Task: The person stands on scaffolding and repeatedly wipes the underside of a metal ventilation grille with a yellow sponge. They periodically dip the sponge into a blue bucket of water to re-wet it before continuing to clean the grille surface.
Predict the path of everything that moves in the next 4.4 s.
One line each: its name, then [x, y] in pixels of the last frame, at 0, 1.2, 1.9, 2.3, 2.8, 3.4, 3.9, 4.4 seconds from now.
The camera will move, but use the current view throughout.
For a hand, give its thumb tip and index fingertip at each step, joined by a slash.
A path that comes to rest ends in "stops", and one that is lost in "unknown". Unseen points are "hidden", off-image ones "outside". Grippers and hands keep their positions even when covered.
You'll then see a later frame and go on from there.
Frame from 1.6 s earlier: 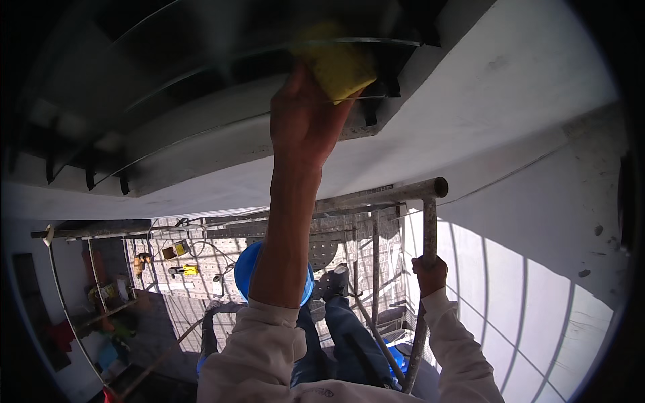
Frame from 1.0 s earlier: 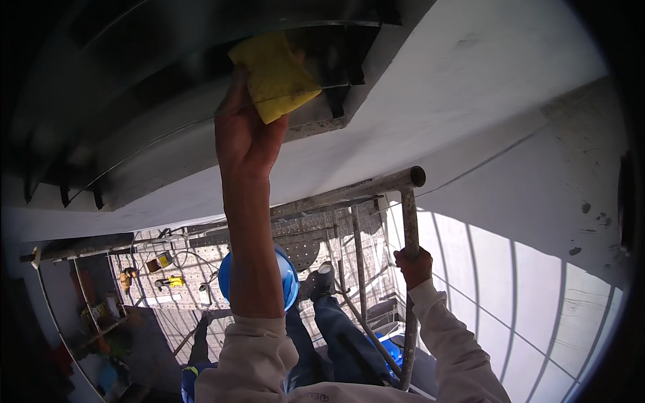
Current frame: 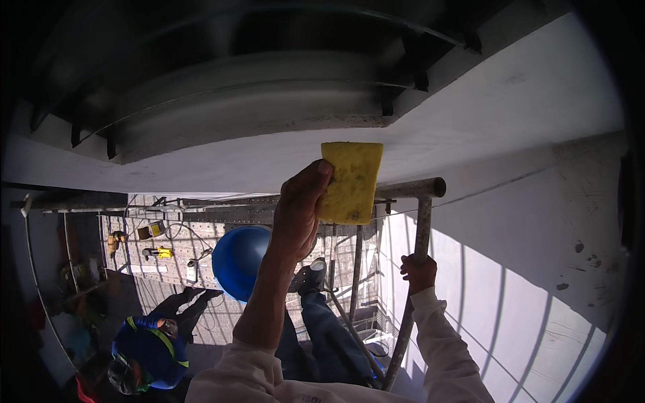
yellow sponge with dark scouring side: [349, 182] [165, 113] [184, 93] [180, 91] [253, 87] [332, 95] [347, 88] [352, 87]
left hand: [321, 172]/[343, 170] [134, 132]/[140, 108] [164, 123]/[156, 101] [153, 119]/[150, 98] [195, 109]/[224, 75] [258, 96]/[307, 67] [293, 85]/[340, 66] [301, 81]/[347, 66]

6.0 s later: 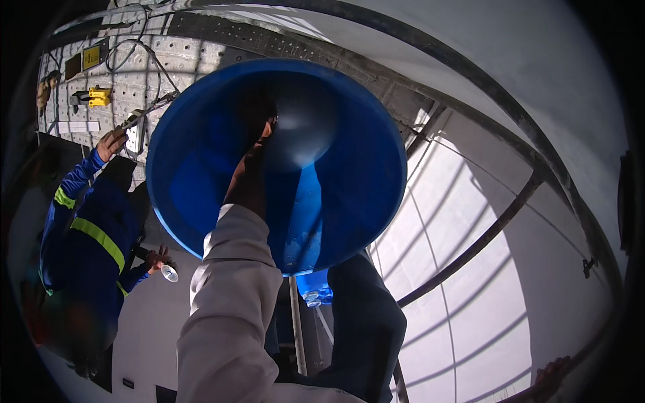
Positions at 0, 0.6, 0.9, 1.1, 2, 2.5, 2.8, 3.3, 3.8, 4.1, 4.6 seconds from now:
yellow sponge with dark scouring side: hidden [274, 144] [280, 154] [299, 164] [286, 237] [295, 228] outside hidden hidden hidden hidden
left hand: [272, 132]/[270, 123] [279, 149]/[277, 144] [293, 156]/[291, 153] [302, 161]/[297, 167] [304, 235]/[289, 228] [303, 230]/[282, 208] outside unknown
right hand: [567, 374]/[565, 359] [561, 351]/[558, 349] [561, 338]/[555, 340] [560, 333]/[552, 338] [543, 318]/[539, 323] [542, 318]/[537, 324] [545, 319]/[539, 325] [546, 323]/[542, 326] stops

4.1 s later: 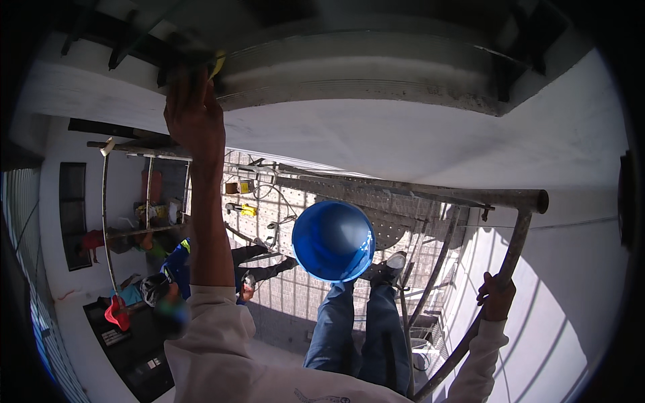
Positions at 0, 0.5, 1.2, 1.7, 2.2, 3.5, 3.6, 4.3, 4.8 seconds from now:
yellow sponge with dark scouring side: [213, 66] [264, 41] [240, 34] [223, 57] [349, 41] [474, 55] stops
left hand: [208, 84]/[207, 67] [253, 63]/[252, 46] [246, 53]/[242, 49] [217, 74]/[216, 62] [320, 64]/[319, 40] [468, 59]/[468, 40] [475, 62]/[475, 41] [478, 58]/[479, 46] [472, 73]/[479, 61]

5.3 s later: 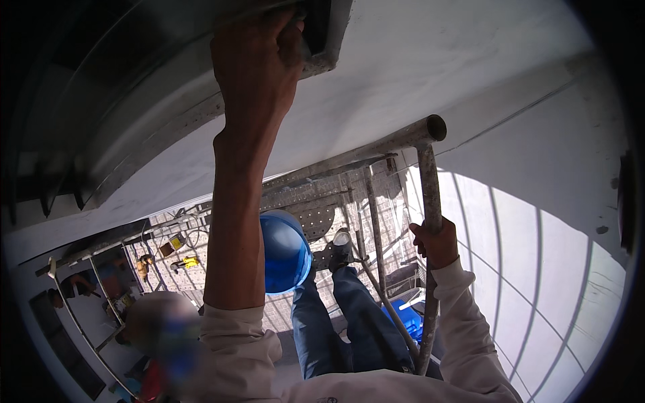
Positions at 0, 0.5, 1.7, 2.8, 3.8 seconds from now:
yellow sponge with dark scouring side: [298, 20] [294, 14] [90, 187] [79, 164] [84, 173]
left hand: [297, 29]/[294, 14] [293, 28]/[286, 12] [93, 200]/[83, 188] [79, 177]/[71, 165] [86, 187]/[76, 175]
right hand: [412, 226]/[420, 231] [414, 225]/[422, 231] [424, 221]/[431, 223] stops

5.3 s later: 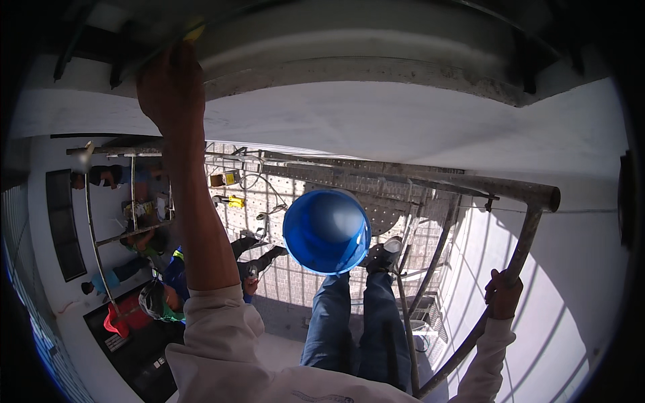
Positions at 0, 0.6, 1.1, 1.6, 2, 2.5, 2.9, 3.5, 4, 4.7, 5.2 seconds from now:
yellow sponge with dark scouring side: [192, 33] [194, 38] [335, 43] [515, 131] [460, 107] [479, 64] [472, 49] [429, 50] [232, 67] [201, 98] [199, 118]
left hand: [193, 49]/[185, 42] [194, 51]/[183, 43] [518, 50]/[523, 33] [500, 144]/[510, 125] [442, 100]/[461, 92] [456, 54]/[482, 42] [436, 38]/[468, 22] [395, 51]/[414, 27] [216, 77]/[222, 49] [180, 114]/[188, 86] [184, 127]/[197, 103]

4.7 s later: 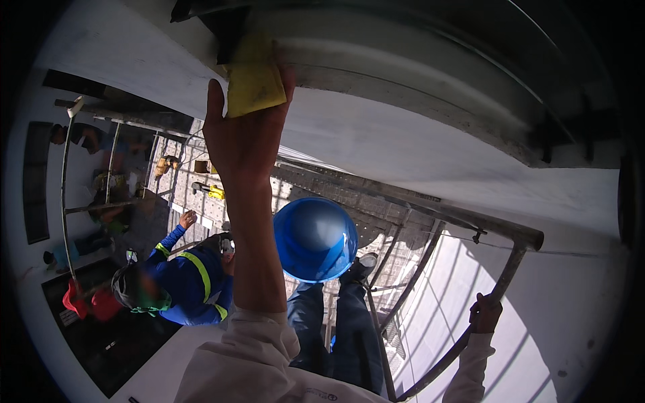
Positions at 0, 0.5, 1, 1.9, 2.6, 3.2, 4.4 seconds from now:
yellow sponge with dark scouring side: [253, 77] [246, 98] [218, 107] [438, 31] [360, 259] hidden [335, 255]
left hand: [222, 87]/[242, 58] [228, 103]/[243, 80] [232, 121]/[215, 103] [410, 52]/[422, 30] [359, 264]/[361, 256] [324, 216]/[324, 209] [339, 252]/[335, 256]
right hand: [480, 295]/[482, 302] [483, 293]/[484, 302] [482, 293]/[484, 302] [465, 298]/[468, 306] [485, 294]/[485, 301] [527, 307]/[526, 302] [519, 287]/[517, 288]

